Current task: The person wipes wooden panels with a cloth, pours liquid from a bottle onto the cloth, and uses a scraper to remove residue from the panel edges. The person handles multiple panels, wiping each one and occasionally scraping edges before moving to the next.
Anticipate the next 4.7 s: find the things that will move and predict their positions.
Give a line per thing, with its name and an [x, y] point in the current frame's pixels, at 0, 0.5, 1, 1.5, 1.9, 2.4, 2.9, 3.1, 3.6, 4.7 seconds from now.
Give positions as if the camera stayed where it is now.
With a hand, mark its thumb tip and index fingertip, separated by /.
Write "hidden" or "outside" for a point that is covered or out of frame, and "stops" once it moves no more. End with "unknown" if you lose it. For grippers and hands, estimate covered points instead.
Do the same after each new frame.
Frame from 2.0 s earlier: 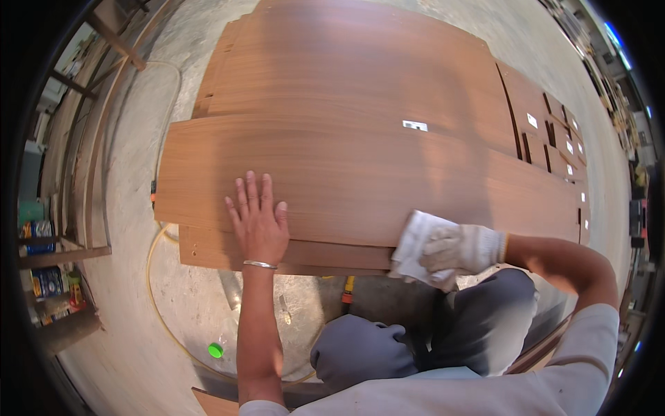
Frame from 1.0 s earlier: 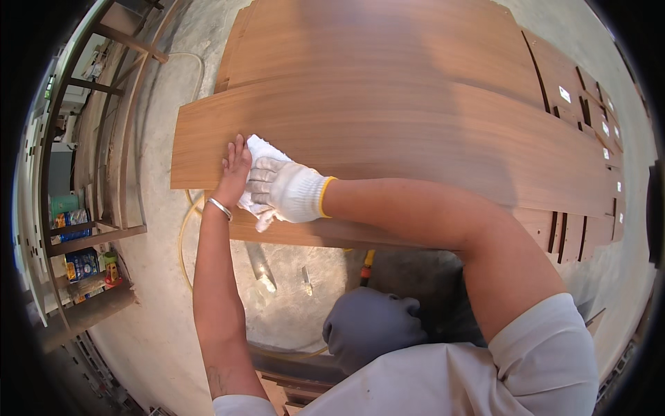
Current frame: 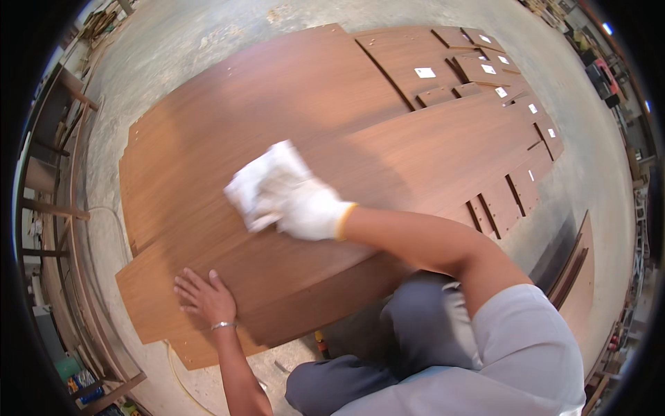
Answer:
white cloth: [265, 182] [381, 123] [504, 90] [528, 137] [513, 117] [513, 123] [525, 141] [510, 148] [523, 133] [508, 147]
left hand: [207, 276]/[181, 274] [203, 262]/[179, 271] [198, 262]/[175, 270] [193, 267]/[171, 273] [194, 269]/[173, 275] [194, 269]/[172, 274] [193, 263]/[172, 268] stops
right hand: [281, 212]/[268, 206] [402, 142]/[391, 127] [482, 97]/[482, 92] [525, 145]/[526, 134] [507, 128]/[507, 114] [508, 132]/[508, 119] [518, 150]/[523, 142] [498, 163]/[503, 147] [520, 146]/[521, 138] [491, 184]/[488, 161]

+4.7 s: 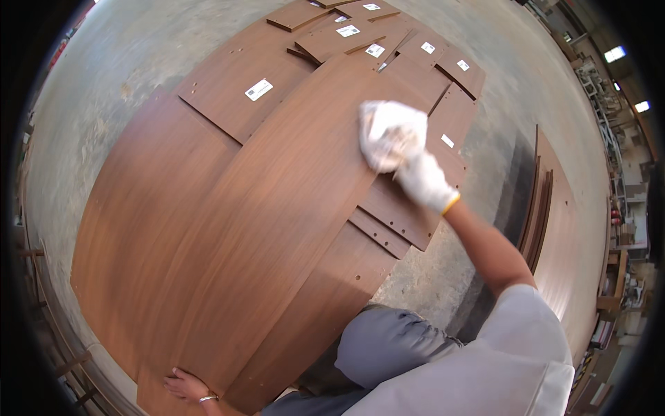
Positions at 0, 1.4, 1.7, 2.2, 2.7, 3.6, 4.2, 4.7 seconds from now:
white cloth: [391, 133] [335, 61] [327, 175] [341, 164] [353, 192] [320, 217] [413, 95] [439, 97]
left hand: [172, 368]/[163, 378] [176, 364]/[166, 374] [178, 366]/[168, 374] [181, 362]/[169, 371] [180, 365]/[165, 373] [231, 358]/[203, 340] [239, 363]/[204, 335] [242, 370]/[198, 342]
right hand: [384, 190]/[368, 166] [330, 83]/[318, 73] [343, 205]/[325, 188] [349, 206]/[332, 185] [379, 221]/[353, 197] [355, 242]/[324, 227] [404, 122]/[401, 102] [445, 112]/[434, 113]

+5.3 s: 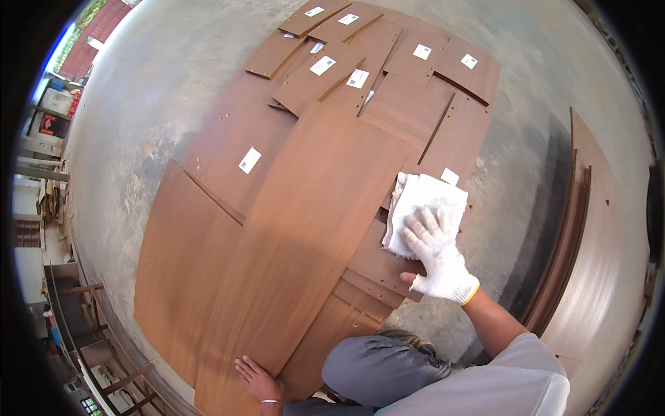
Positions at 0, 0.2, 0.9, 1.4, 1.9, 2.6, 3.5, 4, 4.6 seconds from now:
white cloth: [424, 212] [428, 211] [413, 269] hidden hidden hidden hidden hidden hidden
long narrow wooden panel: [296, 234] [296, 234] [242, 261] [257, 376] [358, 411] [463, 375] [473, 381] [468, 399] [465, 411]
left hand: [274, 379]/[241, 357] [273, 376]/[241, 358] [213, 359]/[213, 353] outside outside [496, 408]/[501, 391] [496, 371]/[509, 373] [502, 369]/[512, 372] [504, 369]/[514, 373]
right hand: [410, 273]/[407, 231] [379, 259]/[370, 218] [262, 232]/[243, 235] [106, 242]/[81, 235] outside outside outside outside outside

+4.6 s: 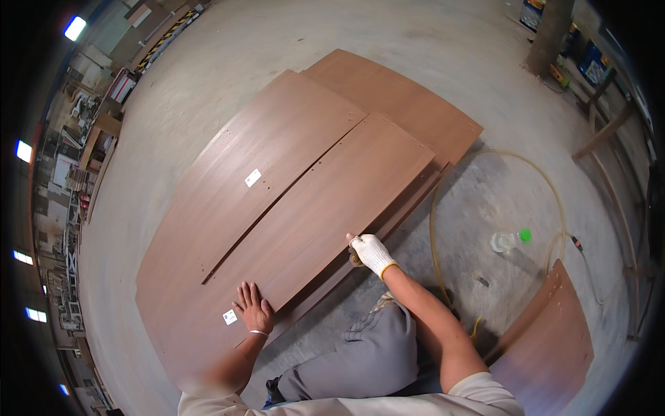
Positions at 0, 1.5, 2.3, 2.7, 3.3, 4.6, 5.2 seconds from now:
long narrow wooden panel: [310, 229] [284, 254] [306, 238] [320, 180] stops
left hand: [264, 301]/[251, 283] [274, 288]/[262, 273] [259, 219]/[247, 211] [258, 216]/[249, 204] [263, 203]/[258, 194] [292, 241]/[282, 214] [295, 240]/[290, 221]
right hand: [347, 234]/[351, 250] [513, 340]/[506, 338] [485, 375]/[488, 368] [484, 378]/[485, 373] [456, 403]/[460, 395] outside outside

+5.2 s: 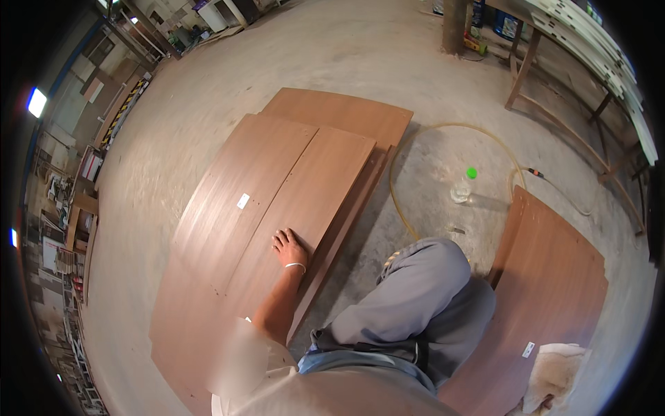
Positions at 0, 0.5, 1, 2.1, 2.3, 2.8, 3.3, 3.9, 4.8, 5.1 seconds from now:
white cloth: [555, 376] [523, 340] [502, 336] [310, 122] [307, 134] [253, 113] [294, 125] [256, 119] [272, 123] [320, 133]
left hand: [293, 242]/[285, 228] [290, 243]/[282, 230] [302, 230]/[295, 225] [319, 161]/[305, 149] [323, 162]/[309, 152] [325, 164]/[315, 150] unknown
right hand: [549, 400]/[553, 394] [529, 355]/[527, 344] [510, 343]/[507, 333] [318, 132]/[315, 121] [311, 147]/[309, 134] [256, 115]/[263, 111] [301, 133]/[299, 122] [261, 121]/[261, 115] [279, 119]/[282, 120] [332, 136]/[323, 132]

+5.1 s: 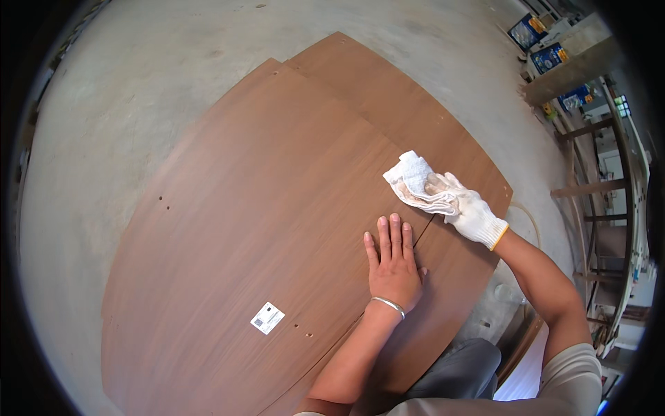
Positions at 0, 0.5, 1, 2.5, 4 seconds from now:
white cloth: [418, 183] [372, 140] [377, 141] outside outside
left hand: [424, 269]/[404, 224] [419, 266]/[403, 222] [417, 264]/[399, 222] [375, 202]/[370, 171] [477, 389]/[484, 392]
right hand: [444, 209]/[426, 187] [398, 165]/[390, 142] [392, 171]/[388, 146] outside outside

